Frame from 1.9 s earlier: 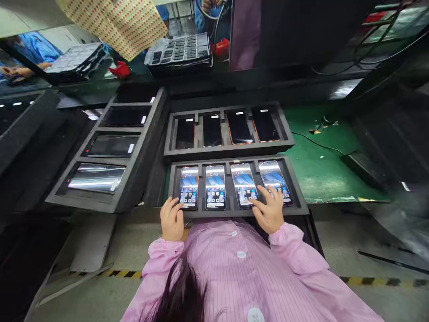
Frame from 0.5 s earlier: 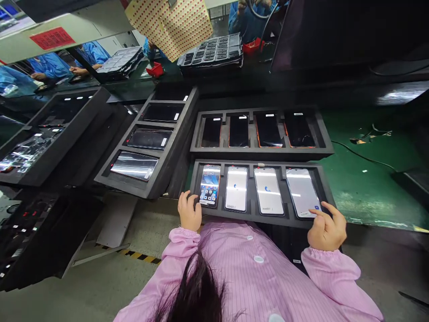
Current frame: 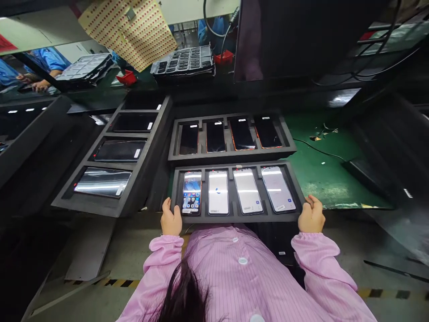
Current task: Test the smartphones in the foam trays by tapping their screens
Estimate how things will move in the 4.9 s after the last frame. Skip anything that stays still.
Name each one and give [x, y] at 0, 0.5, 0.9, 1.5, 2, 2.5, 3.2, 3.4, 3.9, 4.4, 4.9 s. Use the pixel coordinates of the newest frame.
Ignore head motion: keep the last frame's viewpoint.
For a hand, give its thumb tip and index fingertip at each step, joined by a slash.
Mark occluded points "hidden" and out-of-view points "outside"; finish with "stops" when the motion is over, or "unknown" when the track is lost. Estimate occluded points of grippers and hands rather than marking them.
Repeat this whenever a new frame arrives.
left hand: [174, 206]/[169, 198] [177, 208]/[170, 198] [219, 218]/[224, 208] [198, 211]/[202, 203] [185, 216]/[189, 208] [176, 215]/[173, 205] stops
right hand: [305, 204]/[306, 194] [278, 206]/[271, 202] [277, 210]/[269, 207] [293, 207]/[288, 201] [231, 216]/[226, 207] [241, 212]/[237, 206] [219, 225]/[217, 222] [226, 217]/[225, 217] [226, 216]/[225, 216] [228, 212]/[227, 211] [225, 207]/[225, 207]

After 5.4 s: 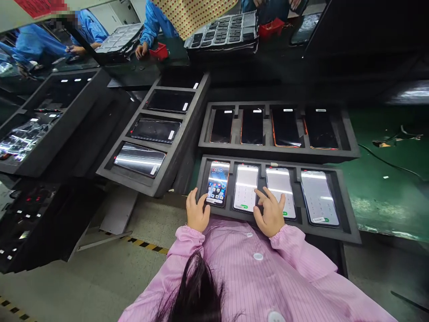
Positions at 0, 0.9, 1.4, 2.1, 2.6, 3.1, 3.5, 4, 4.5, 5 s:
left hand: [206, 205]/[207, 195] [202, 201]/[195, 189] [200, 199]/[193, 189] [200, 199]/[193, 189] [200, 199]/[193, 189] [200, 200]/[194, 190] [200, 199]/[194, 189] [219, 207]/[222, 198] [220, 204]/[216, 191] [221, 204]/[214, 191]
right hand: [256, 206]/[257, 208] [253, 211]/[250, 208] [249, 207]/[249, 206] [246, 205]/[243, 200] [251, 205]/[248, 206] [251, 206]/[248, 206] [256, 210]/[250, 205] [289, 216]/[281, 213] [291, 213]/[285, 210] [294, 212]/[288, 209]

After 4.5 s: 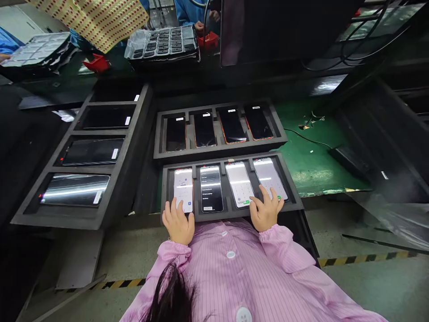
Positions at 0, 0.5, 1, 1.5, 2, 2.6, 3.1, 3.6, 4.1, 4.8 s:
right hand: [252, 202]/[248, 200] [254, 200]/[250, 199] [241, 202]/[236, 198] [244, 206]/[238, 203] [242, 206]/[237, 202] [283, 196]/[276, 193] [284, 196]/[278, 191] [275, 194]/[268, 190] [290, 195]/[282, 192] [283, 195]/[278, 191]

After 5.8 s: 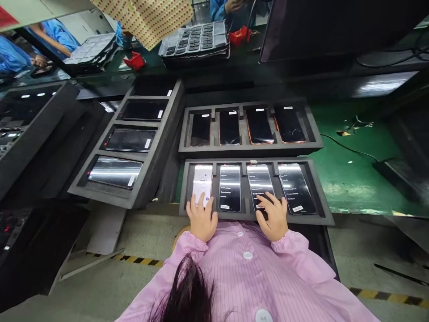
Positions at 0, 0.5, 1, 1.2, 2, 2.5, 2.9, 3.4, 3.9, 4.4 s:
left hand: [213, 211]/[211, 198] [206, 210]/[208, 201] [193, 206]/[193, 199] [204, 209]/[206, 202] [193, 209]/[194, 200] stops
right hand: [258, 210]/[258, 209] [260, 210]/[260, 209] [252, 211]/[250, 210] [246, 211]/[245, 211] [209, 211]/[207, 206] [209, 197]/[209, 187] [208, 207]/[207, 204] [207, 208]/[206, 205] [203, 206]/[202, 198] [207, 207]/[207, 205]

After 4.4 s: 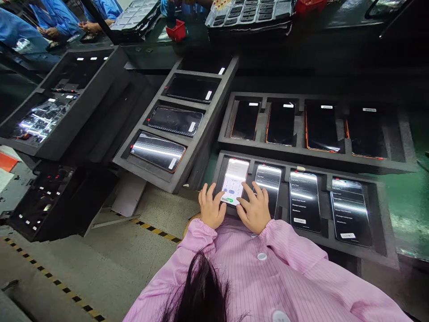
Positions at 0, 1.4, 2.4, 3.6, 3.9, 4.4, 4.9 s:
left hand: [223, 202]/[223, 192] [221, 189]/[223, 179] [220, 190]/[226, 186] [220, 187]/[221, 184] [216, 184]/[213, 173] [216, 181]/[209, 171] [215, 183]/[209, 172]
right hand: [238, 204]/[237, 202] [274, 212]/[272, 210] [270, 213]/[270, 212] [339, 228]/[342, 235] [345, 215]/[347, 220] [340, 205]/[343, 209] [308, 198]/[309, 202]

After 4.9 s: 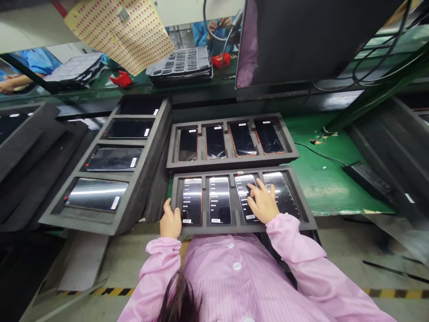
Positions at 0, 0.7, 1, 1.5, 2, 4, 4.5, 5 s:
black foam tray of orange-edged phones: [230, 142] [230, 142] [230, 142] [230, 142] [229, 144] [309, 204] [263, 194] [239, 202]
left hand: [175, 209]/[169, 200] [177, 210]/[172, 199] [185, 205]/[184, 193] [173, 211]/[167, 203] [168, 208]/[168, 199] [269, 172]/[278, 177] [225, 223]/[223, 213] [176, 200]/[173, 196]
right hand: [250, 197]/[252, 200] [222, 201]/[223, 203] [223, 201]/[225, 203] [295, 152]/[303, 144] [290, 151]/[294, 157] [381, 224]/[363, 214] [306, 220]/[303, 207] [314, 213]/[321, 201]

